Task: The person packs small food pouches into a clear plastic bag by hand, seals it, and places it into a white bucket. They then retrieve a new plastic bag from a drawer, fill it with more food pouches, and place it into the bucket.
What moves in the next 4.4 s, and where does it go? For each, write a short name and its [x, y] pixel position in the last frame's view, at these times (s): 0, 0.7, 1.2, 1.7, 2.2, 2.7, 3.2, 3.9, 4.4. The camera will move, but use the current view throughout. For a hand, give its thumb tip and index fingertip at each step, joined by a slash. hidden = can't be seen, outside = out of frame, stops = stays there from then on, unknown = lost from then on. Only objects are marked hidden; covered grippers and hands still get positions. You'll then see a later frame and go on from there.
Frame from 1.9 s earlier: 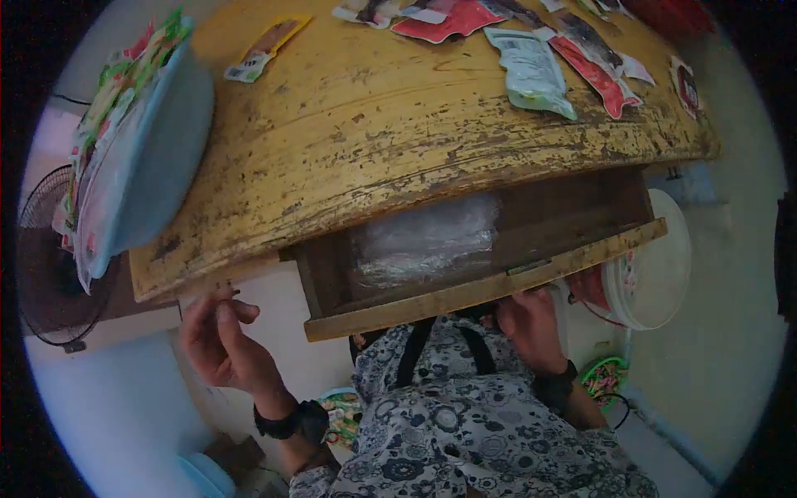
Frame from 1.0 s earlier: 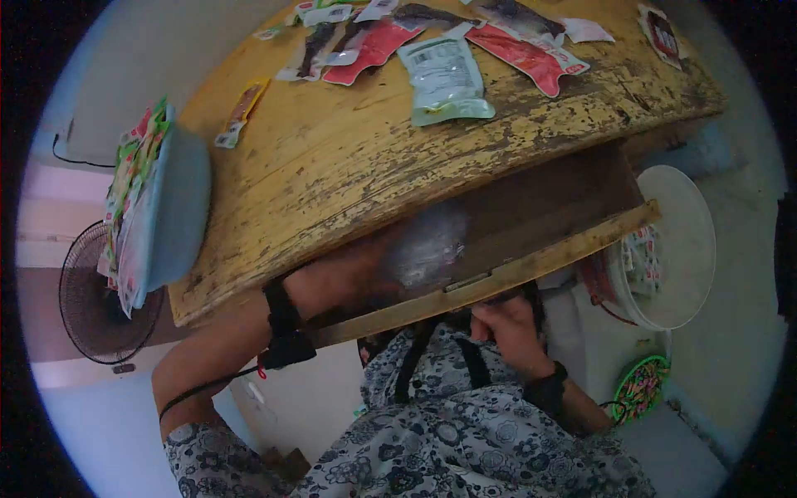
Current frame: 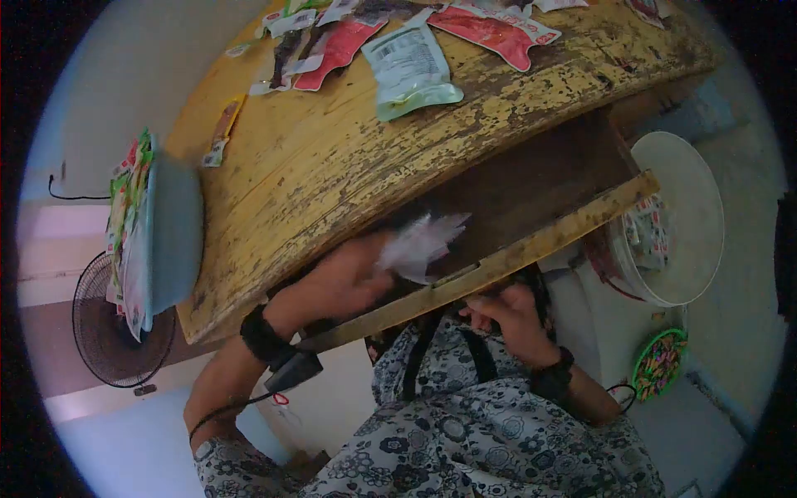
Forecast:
wooden drawer: [481, 271] [470, 246] [460, 197] [439, 197] stops
stack of clear plastic bags: [421, 245] [369, 270] [373, 260] [382, 260] [324, 300] [298, 311] stops
clear zip bag: hidden hidden hidden hidden hidden [325, 363] [286, 441] [217, 381] [228, 228]
left hand: [392, 281]/[405, 247] [329, 319]/[323, 279] [332, 299]/[323, 247] [342, 316]/[318, 272] [324, 340]/[316, 335] [318, 408]/[304, 409] [261, 437]/[260, 432] [159, 352]/[177, 266] [198, 268]/[199, 240]
right hand: [472, 299]/[464, 304] [458, 279]/[446, 267] [439, 242]/[430, 234] [438, 226]/[437, 230] [425, 291]/[404, 259] [382, 384]/[363, 388] [338, 475]/[300, 442] [176, 356]/[184, 352] [228, 156]/[225, 131]

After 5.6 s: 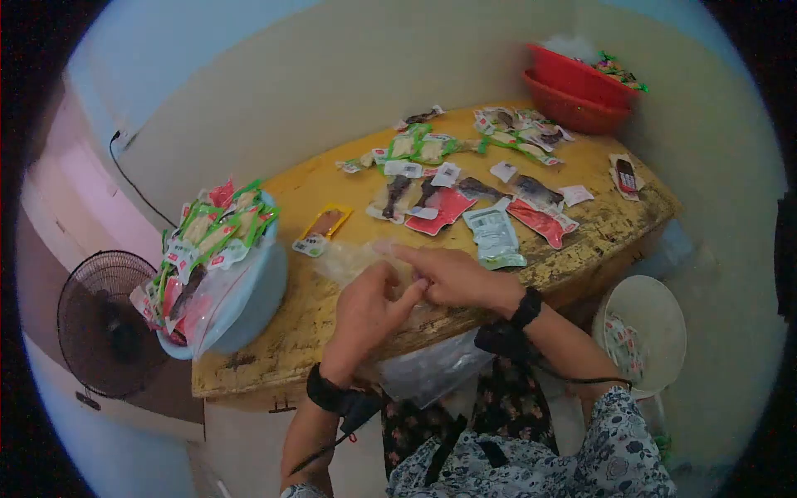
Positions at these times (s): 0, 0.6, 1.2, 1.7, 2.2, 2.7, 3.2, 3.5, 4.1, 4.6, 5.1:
clear zip bag: [367, 274] [374, 274] [376, 276] [386, 274] [379, 271] [366, 299] [362, 291] [356, 291] [362, 290] [370, 295] [375, 286]
dark drumstick pouch: [479, 189] [479, 189] [476, 186] [470, 295] [409, 289] [374, 311] [355, 296] stops
dark drumstick pouch: [427, 192] [427, 192] [427, 192] [427, 192] [427, 192] [427, 192] [427, 192] [421, 191] [474, 177] [518, 240] [493, 298]
left hand: [421, 286]/[394, 285] [396, 294]/[388, 294] [392, 288]/[385, 290] [393, 283]/[387, 282] [449, 324]/[450, 312] [444, 326]/[448, 306] [415, 296]/[412, 294] [415, 299]/[412, 297] [414, 299]/[412, 296] [409, 294]/[408, 294] [411, 288]/[407, 287]
right hand: [422, 287]/[391, 246] [502, 218]/[495, 192] [519, 199]/[510, 199] [518, 299]/[510, 297] [465, 295]/[453, 296] [435, 321]/[423, 312] [451, 247]/[446, 247] [414, 215]/[410, 185] [503, 169]/[492, 164] [564, 263]/[556, 244] [553, 298]/[537, 279]

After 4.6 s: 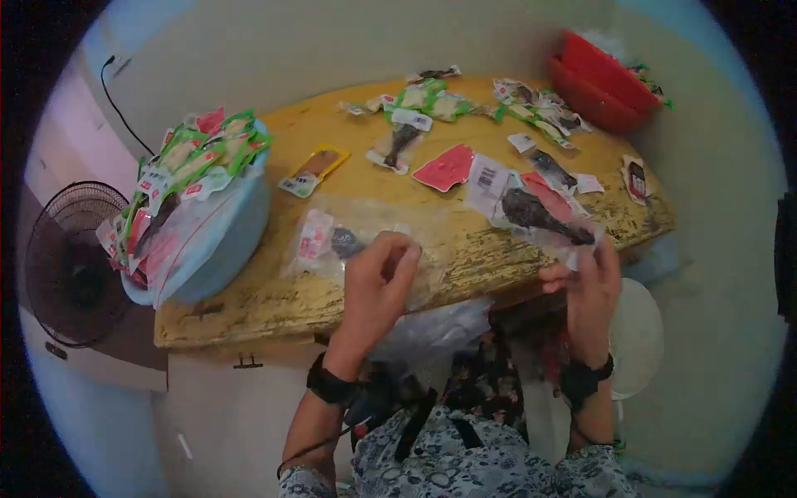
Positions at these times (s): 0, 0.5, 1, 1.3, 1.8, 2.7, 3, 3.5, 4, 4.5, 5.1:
clear zip bag: [367, 247] [374, 236] [382, 241] [356, 247] [415, 256] [416, 248] [423, 241] [442, 233] [446, 242] stops
dark drumstick pouch: [347, 245] [349, 239] [357, 248] [331, 254] [397, 271] [426, 263] [418, 250] [434, 249] [440, 252] [440, 252] [412, 247]
dark drumstick pouch: [533, 214] [500, 270] [466, 249] [438, 256] [405, 243] [407, 224] [416, 219] [431, 214] [441, 220] [441, 220] [432, 219]
dark drumstick pouch: [402, 139] [402, 139] [402, 139] [402, 139] [402, 139] [402, 139] [402, 139] [402, 141] [443, 121] [600, 247] [541, 256]
left hand: [412, 252]/[409, 251] [418, 245]/[412, 243] [456, 243]/[448, 235] [424, 221]/[415, 215] [509, 299]/[505, 285] [399, 275]/[405, 237] [397, 196]/[380, 172] [380, 157]/[359, 137] [422, 176]/[412, 136] [568, 332]/[579, 278] [493, 258]/[487, 252]
right hand: [583, 248]/[575, 227] [565, 282]/[553, 259] [511, 268]/[499, 249] [486, 277]/[474, 270] [467, 254]/[453, 230] [468, 232]/[467, 217] [506, 228]/[502, 216] [504, 232]/[509, 220] [512, 246]/[548, 200] [613, 272]/[614, 258] [582, 270]/[569, 259]

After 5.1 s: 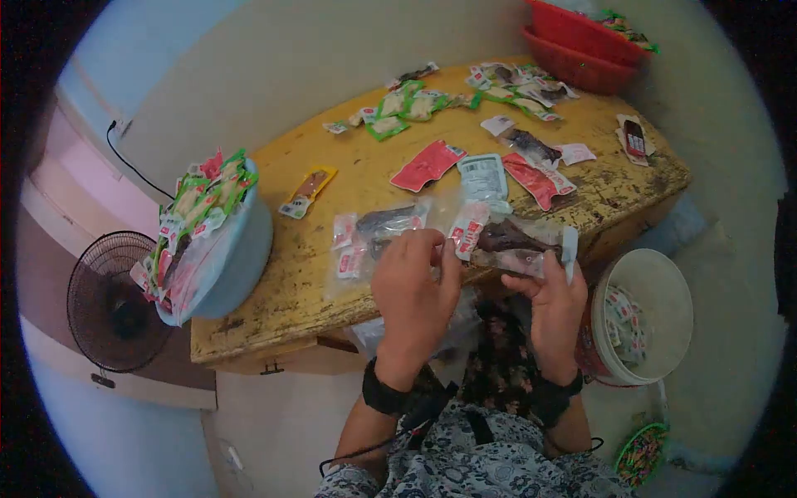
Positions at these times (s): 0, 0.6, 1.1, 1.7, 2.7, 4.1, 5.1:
clear zip bag: [392, 243] [393, 254] [396, 257] [387, 244] [385, 245] [375, 256] [397, 254]
dark drumstick pouch: [371, 251] [359, 262] [390, 263] [379, 254] [376, 249] hidden hidden
dark drumstick pouch: [386, 223] [384, 230] [389, 231] [374, 227] [370, 225] [365, 229] [391, 225]
dark drumstick pouch: [513, 240] [445, 266] [396, 269] [377, 269] [376, 269] [343, 274] hidden
dark drumstick pouch: [529, 147] [529, 147] [529, 147] [529, 147] [536, 121] [479, 255] [408, 263]
left hand: [449, 250]/[439, 246] [449, 267]/[441, 255] [347, 256]/[312, 233] [349, 259]/[336, 240] [348, 263]/[337, 245] [430, 260]/[425, 258] [364, 263]/[331, 216]
right hand: [552, 250]/[540, 240] [482, 258]/[472, 260] [445, 264]/[449, 259] [465, 220]/[468, 216] [557, 135]/[556, 127] [516, 244]/[512, 239] [441, 228]/[445, 203]

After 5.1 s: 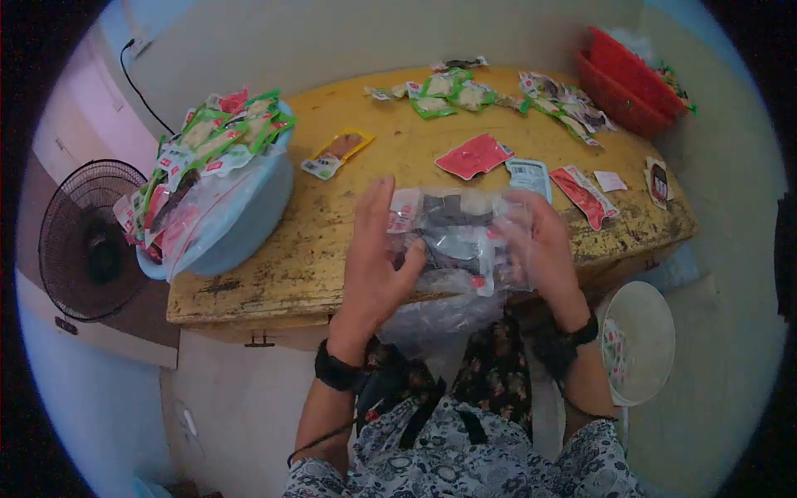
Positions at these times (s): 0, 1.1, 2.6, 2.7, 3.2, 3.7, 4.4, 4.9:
clear zip bag: [458, 240] [442, 225] [413, 179] [406, 178] [405, 184] [396, 176] [403, 183] [400, 175]
dark drumstick pouch: [448, 208] [430, 198] hidden hidden hidden hidden hidden hidden
dark drumstick pouch: [458, 251] [444, 235] hidden hidden hidden hidden hidden hidden
left hand: [415, 243]/[390, 183] [413, 250]/[393, 203] [396, 212]/[379, 166] [399, 219]/[374, 164] [420, 234]/[391, 192] [416, 219]/[385, 184] [406, 216]/[385, 182] [402, 206]/[391, 173]
right hand: [501, 224]/[505, 199] [499, 189]/[500, 140] [452, 200]/[459, 112] [451, 212]/[453, 136] [458, 214]/[465, 187] [452, 226]/[445, 184] [452, 209]/[447, 172] [436, 210]/[433, 168]

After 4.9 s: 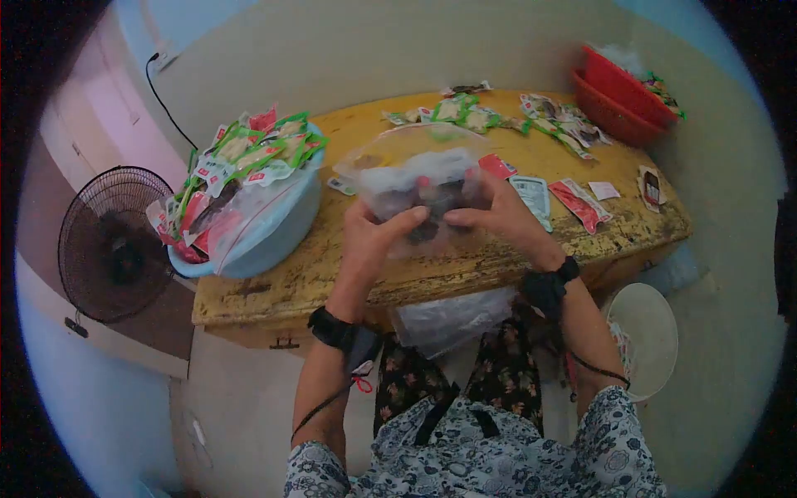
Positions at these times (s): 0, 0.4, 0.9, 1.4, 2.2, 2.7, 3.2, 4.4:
clear zip bag: [420, 189] [406, 180] [412, 183] [438, 191] [433, 192] [448, 190] [452, 185] [437, 187]
left hand: [422, 214]/[412, 187] [383, 220]/[370, 175] [404, 219]/[371, 168] [406, 195]/[399, 173] [362, 132]/[367, 132] [477, 138]/[469, 107] [444, 133]/[429, 129] [379, 140]/[367, 136]
right hand: [450, 217]/[446, 184] [444, 204]/[445, 160] [443, 215]/[449, 177] [479, 172]/[471, 154] [501, 122]/[488, 124] [501, 119]/[490, 125] [516, 123]/[505, 131] [503, 123]/[500, 118]

